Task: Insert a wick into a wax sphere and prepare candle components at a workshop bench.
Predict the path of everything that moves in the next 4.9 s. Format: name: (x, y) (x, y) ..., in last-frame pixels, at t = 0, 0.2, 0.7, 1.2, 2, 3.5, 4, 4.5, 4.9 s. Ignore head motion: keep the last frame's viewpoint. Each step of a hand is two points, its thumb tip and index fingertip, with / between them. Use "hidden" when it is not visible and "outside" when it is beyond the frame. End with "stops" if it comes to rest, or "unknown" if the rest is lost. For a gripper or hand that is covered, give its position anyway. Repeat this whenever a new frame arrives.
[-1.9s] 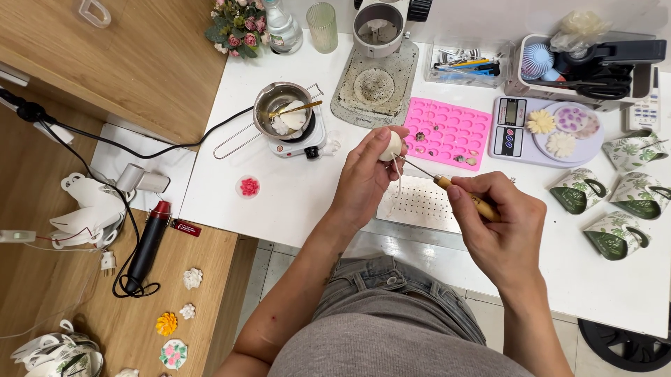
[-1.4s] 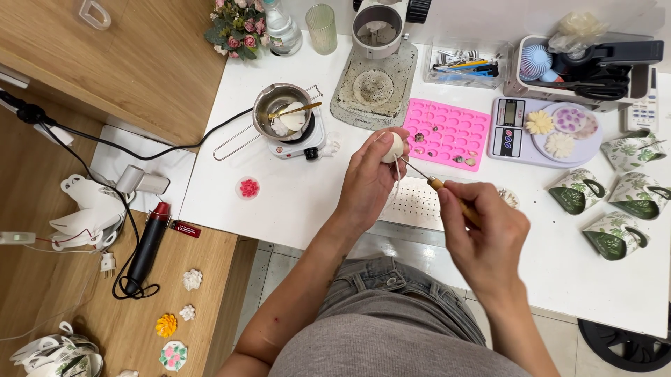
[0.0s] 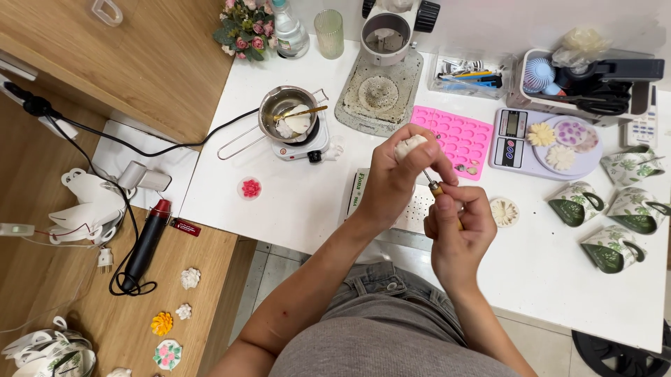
white wax sphere: (410, 148) (400, 146) (333, 115) (379, 147) (356, 138) (399, 159) stops
white wick string: (398, 199) (396, 204) (393, 217) (419, 175) (400, 170) (443, 171) (456, 201) (445, 172) (443, 174)
wooden-handled awl: (438, 193) (434, 191) (430, 207) (455, 181) (464, 186) (477, 172) (471, 169) stops
left hand: (431, 147)/(435, 150) (423, 141)/(429, 143) (315, 92)/(339, 109) (404, 145)/(405, 143) (391, 132)/(373, 128) (438, 163)/(423, 154) (440, 170)/(423, 159) (439, 169)/(420, 158) (437, 172)/(419, 157)
right hand: (446, 198)/(443, 196) (444, 201)/(440, 199) (439, 215)/(442, 214) (466, 190)/(467, 190) (452, 195)/(458, 169) (459, 174)/(451, 186) (461, 177)/(448, 191) (457, 178)/(451, 190) (457, 177)/(445, 191)

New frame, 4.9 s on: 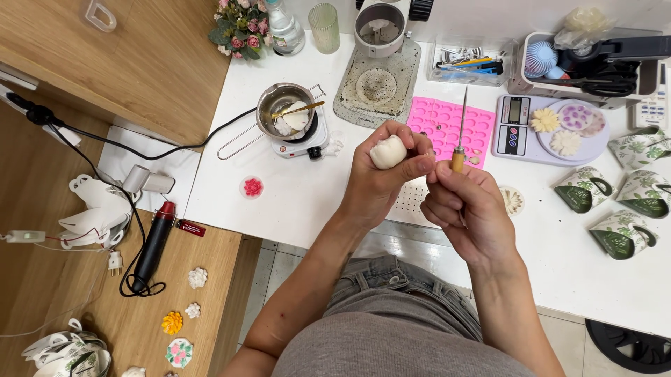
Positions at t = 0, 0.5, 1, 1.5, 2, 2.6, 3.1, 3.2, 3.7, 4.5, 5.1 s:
white wax sphere: (388, 152) (387, 152) (393, 141) (415, 149) (415, 148) (392, 139) (396, 143) stops
white wick string: (434, 163) (435, 158) (426, 162) (448, 169) (441, 164) (414, 166) (425, 173) (424, 173) (425, 173) (427, 174) (403, 183)
wooden-handled awl: (458, 160) (475, 167) (472, 169) (464, 165) (454, 158) (493, 177) (465, 172) (465, 172) (472, 169) (458, 178) (490, 168)
left hand: (427, 162)/(408, 148) (427, 154)/(408, 146) (366, 121)/(408, 129) (393, 126)/(438, 141) (383, 131)/(440, 144) (363, 120)/(415, 127) (368, 121)/(414, 139) (368, 120)/(414, 140) (370, 119)/(413, 140) (381, 120)/(417, 141) (375, 117)/(415, 141)
right hand: (448, 166)/(437, 181) (441, 165)/(438, 162) (439, 163)/(436, 167) (435, 159)/(434, 163) (424, 162)/(445, 144) (502, 179)/(509, 171) (463, 171)/(470, 169) (463, 170)/(470, 168) (470, 168)/(476, 167) (450, 173)/(456, 165) (480, 164)/(489, 163)

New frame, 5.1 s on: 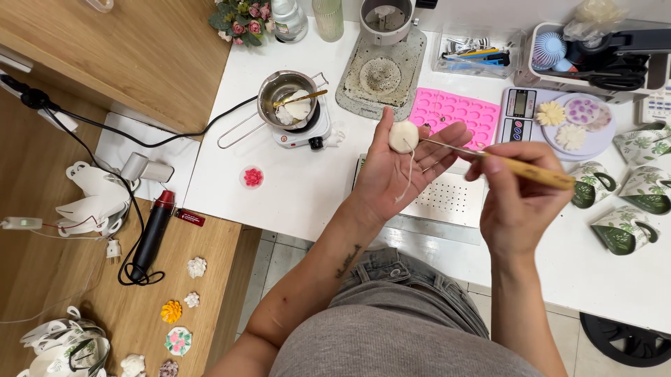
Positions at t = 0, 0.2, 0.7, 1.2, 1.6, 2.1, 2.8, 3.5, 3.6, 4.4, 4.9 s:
white wax sphere: (404, 136) (407, 136) (409, 136) (411, 135) (410, 133) (412, 134) (400, 130) (411, 138) (404, 134) (374, 118) (385, 122)
white wick string: (409, 176) (414, 176) (419, 177) (426, 175) (424, 173) (421, 174) (411, 163) (421, 170) (415, 167) (387, 164) (395, 165)
wooden-handled awl: (501, 162) (481, 168) (481, 169) (490, 170) (485, 167) (463, 179) (440, 173) (435, 169) (429, 168) (432, 172) (434, 172)
left hand: (382, 107)/(423, 133) (385, 107)/(425, 136) (388, 108)/(432, 134) (389, 107)/(432, 132) (388, 106)/(436, 132) (396, 106)/(431, 133) (397, 108)/(416, 132) (413, 120)/(428, 138) (407, 118)/(422, 143) (363, 89)/(384, 112) (377, 92)/(395, 120)
right hand: (491, 158)/(500, 157) (473, 160)/(479, 161) (470, 161)/(475, 162) (479, 159)/(485, 166) (475, 159)/(486, 163) (444, 164)/(460, 164) (438, 177)/(442, 180) (435, 167)/(436, 171) (430, 167)/(432, 174) (435, 176)/(436, 174) (438, 172)/(441, 174)

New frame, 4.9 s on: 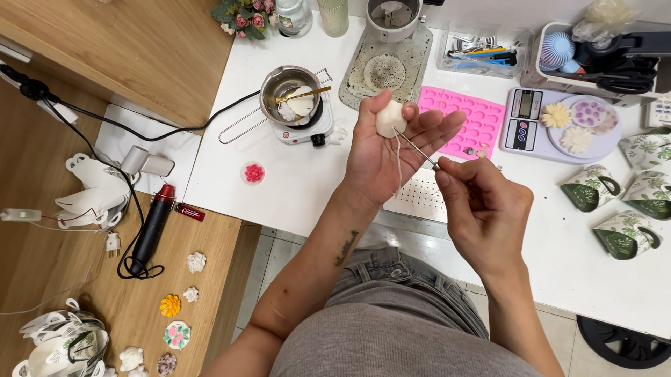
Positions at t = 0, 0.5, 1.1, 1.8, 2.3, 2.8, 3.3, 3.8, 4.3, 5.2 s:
white wax sphere: (390, 118) (394, 120) (405, 125) (448, 150) (435, 154) (352, 96) (381, 117) (394, 106) (400, 106) (394, 107)
white wick string: (399, 163) (409, 160) (415, 164) hidden hidden (370, 131) hidden hidden hidden hidden
wooden-handled awl: (439, 171) (441, 171) (441, 171) hidden hidden (527, 194) hidden hidden hidden hidden
left hand: (383, 88)/(401, 118) (389, 91)/(408, 120) (404, 104)/(419, 133) (474, 165)/(471, 171) (472, 161)/(469, 164) (364, 98)/(363, 82) (397, 123)/(393, 110) (411, 113)/(405, 103) (417, 111)/(409, 102) (412, 113)/(404, 105)
right hand: (443, 172)/(446, 173) (443, 173)/(446, 174) (443, 171)/(445, 171) (479, 187)/(470, 177) (478, 188)/(470, 190) (518, 193)/(526, 188) (505, 115)/(511, 121) (485, 55)/(473, 55) (478, 52)/(472, 42) (499, 60)/(487, 57)

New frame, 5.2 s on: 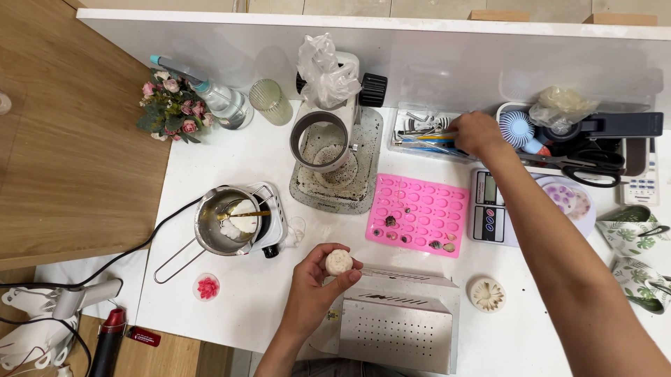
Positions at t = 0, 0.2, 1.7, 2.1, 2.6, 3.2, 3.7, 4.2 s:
white wax sphere: (338, 262) (339, 261) (345, 259) (346, 260) (342, 276) outside outside (184, 354)
curved metal tweezers: hidden hidden hidden hidden (440, 197) outside outside outside
blue utility knife: (428, 143) (428, 143) (427, 127) (435, 132) stops
left hand: (358, 274)/(351, 254) (357, 272)/(350, 253) (364, 270)/(357, 251) (364, 272)/(356, 251) (364, 294)/(344, 260) outside/(326, 376) outside (209, 375)/(184, 339)
right hand: (460, 138)/(448, 132) (457, 143)/(448, 128) (458, 152)/(446, 149) (450, 151)/(445, 150) (447, 182)/(447, 169) outside/(379, 371) outside (220, 356)/(218, 352)

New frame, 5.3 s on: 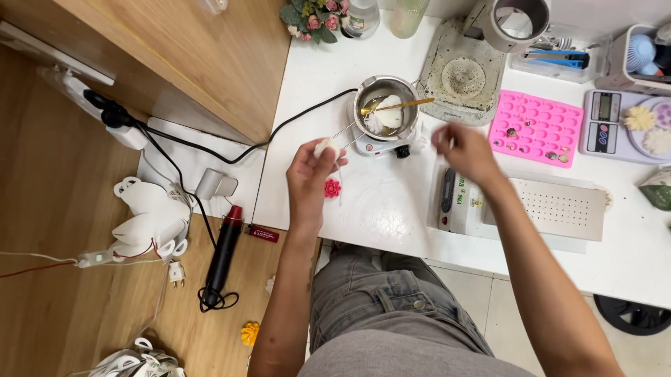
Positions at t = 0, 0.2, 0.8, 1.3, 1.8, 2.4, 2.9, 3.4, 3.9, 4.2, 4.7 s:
white wax sphere: (325, 150) (320, 162) (306, 174) (330, 160) (341, 175) (453, 150) (533, 154) (468, 127) (400, 138) (415, 136) (441, 140)
white wick string: (340, 183) (332, 184) (321, 203) (339, 194) (385, 195) (453, 197) (469, 180) (487, 161) (412, 171) (418, 183) (449, 180)
left hand: (331, 149)/(333, 142) (323, 161)/(324, 156) (310, 174)/(309, 165) (337, 162)/(333, 151) (344, 174)/(342, 164) (446, 152)/(452, 127) (542, 171)/(531, 131) (442, 121)/(483, 116) (376, 131)/(413, 135) (393, 127)/(428, 134) (424, 128)/(452, 131)
right hand: (433, 148)/(430, 141) (399, 207)/(403, 204) (429, 218)/(424, 210) (479, 193)/(482, 199) (430, 129)/(430, 132) (460, 178)/(459, 171) (521, 167)/(517, 158) (529, 150)/(517, 144) outside (608, 252)/(614, 236) (566, 240)/(568, 249)

